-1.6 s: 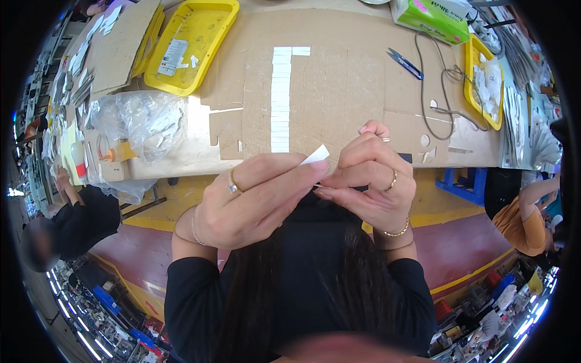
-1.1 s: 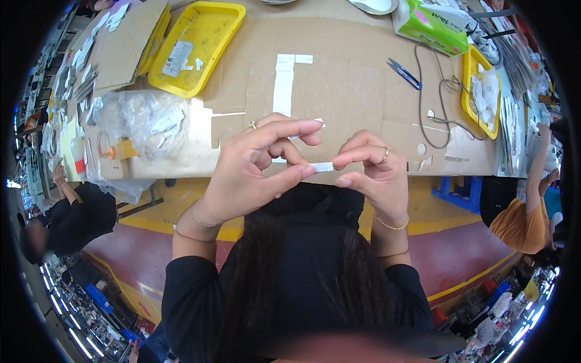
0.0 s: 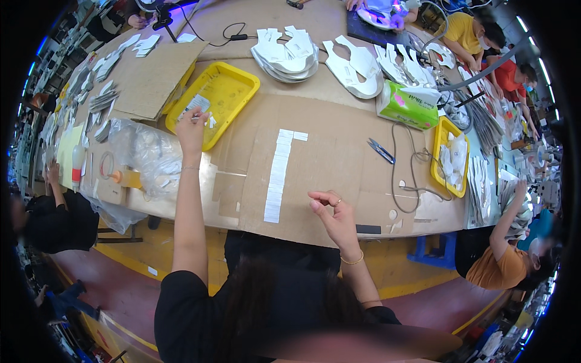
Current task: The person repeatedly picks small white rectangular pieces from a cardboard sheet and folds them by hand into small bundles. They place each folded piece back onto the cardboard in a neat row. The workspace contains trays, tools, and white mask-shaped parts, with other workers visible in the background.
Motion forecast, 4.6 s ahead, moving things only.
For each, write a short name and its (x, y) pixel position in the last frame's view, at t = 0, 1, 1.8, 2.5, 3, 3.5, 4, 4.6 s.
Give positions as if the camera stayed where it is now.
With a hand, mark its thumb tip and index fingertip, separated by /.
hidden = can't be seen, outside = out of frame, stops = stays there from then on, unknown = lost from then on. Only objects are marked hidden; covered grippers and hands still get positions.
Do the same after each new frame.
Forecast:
small white rectangular piece: hidden (312, 197) (310, 200) (309, 203) (314, 217) (317, 228) (315, 232) (304, 217)
left hand: (204, 114)/(200, 107) (307, 201)/(312, 189) (300, 199)/(301, 193) (304, 204)/(304, 198) (303, 218)/(305, 211) (302, 229)/(307, 224) (303, 236)/(310, 230) (299, 219)/(299, 205)
right hand: (312, 203)/(311, 195) (309, 203)/(311, 191) (318, 201)/(312, 199) (313, 207)/(311, 204) (311, 223)/(316, 214) (310, 232)/(320, 226) (309, 237)/(320, 234) (318, 226)/(318, 217)

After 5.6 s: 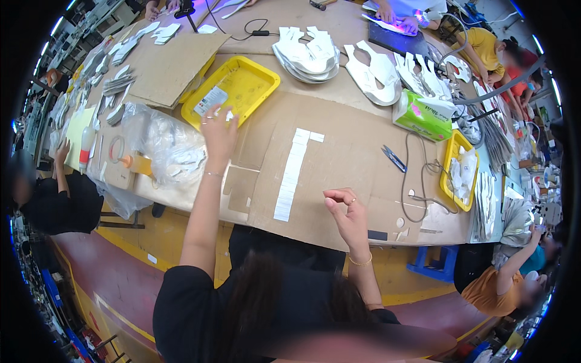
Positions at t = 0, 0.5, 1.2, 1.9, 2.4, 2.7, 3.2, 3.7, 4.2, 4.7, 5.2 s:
left hand: (238, 116)/(231, 108) (299, 130)/(295, 119) (308, 130)/(310, 126) (301, 127)/(304, 124) (300, 129)/(303, 127) (300, 127)/(303, 126) (310, 134)/(310, 128) (312, 139)/(309, 136) (313, 141)/(309, 137) (313, 142)/(308, 139) (307, 136)/(305, 136)
right hand: (327, 200)/(327, 194) (322, 151)/(325, 146) (319, 146)/(326, 141) (319, 144)/(324, 143) (329, 140)/(332, 139) (327, 139)/(329, 132) (326, 140)/(328, 126) stops

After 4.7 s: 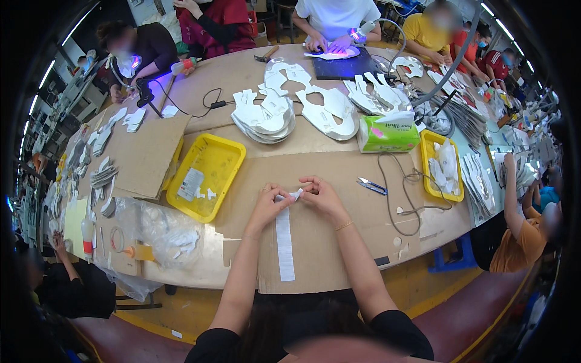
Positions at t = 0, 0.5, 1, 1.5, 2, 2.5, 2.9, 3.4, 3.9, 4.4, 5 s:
left hand: (293, 200)/(287, 199) (286, 196)/(284, 197) (277, 193)/(277, 197) (291, 202)/(288, 198) stops

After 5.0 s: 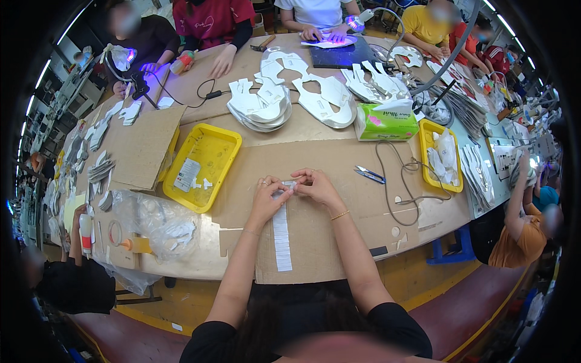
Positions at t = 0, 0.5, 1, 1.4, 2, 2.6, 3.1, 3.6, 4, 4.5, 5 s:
small white rectangular piece: (292, 185) (292, 186) (294, 187) (293, 186) (291, 185) (292, 186) (292, 186) (292, 186) (291, 186) (284, 182) (280, 181)
left hand: (291, 193)/(285, 191) (290, 193)/(286, 191) (291, 192)/(285, 189) (290, 192)/(286, 190) (289, 193)/(286, 191) (290, 192)/(287, 190) (289, 192)/(286, 191) (289, 193)/(286, 191) (288, 192)/(284, 191) (282, 188)/(279, 189) (277, 185)/(275, 188)
right hand: (295, 188)/(293, 177) (295, 188)/(293, 178) (295, 190)/(292, 179) (295, 189)/(292, 178) (295, 188)/(292, 179) (294, 188)/(292, 178) (295, 189)/(292, 179) (295, 189)/(292, 179) (295, 190)/(292, 178) (364, 144)/(353, 134) (366, 117)/(358, 128)

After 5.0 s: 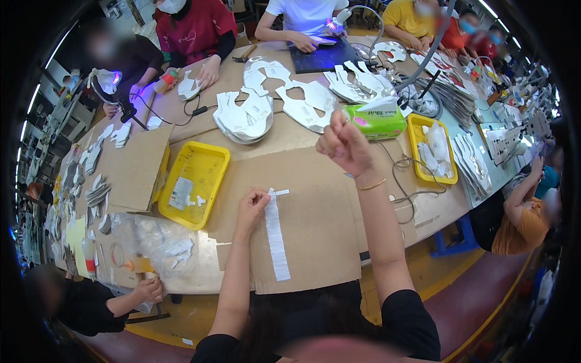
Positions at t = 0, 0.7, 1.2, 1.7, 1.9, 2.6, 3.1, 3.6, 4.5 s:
right hand: (347, 121)/(340, 133) (387, 135)/(361, 122) (299, 177)/(304, 178) (297, 182)/(301, 187) (295, 184)/(299, 189) (290, 188)/(297, 192) stops

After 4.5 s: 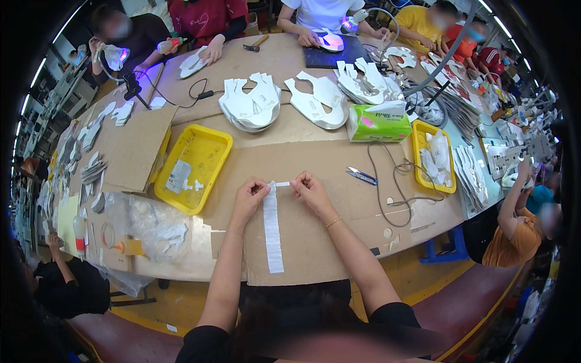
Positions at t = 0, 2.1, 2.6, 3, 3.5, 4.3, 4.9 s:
right hand: (291, 181)/(296, 185) (201, 126)/(202, 109) (287, 161)/(287, 158) (293, 177)/(292, 173) stops

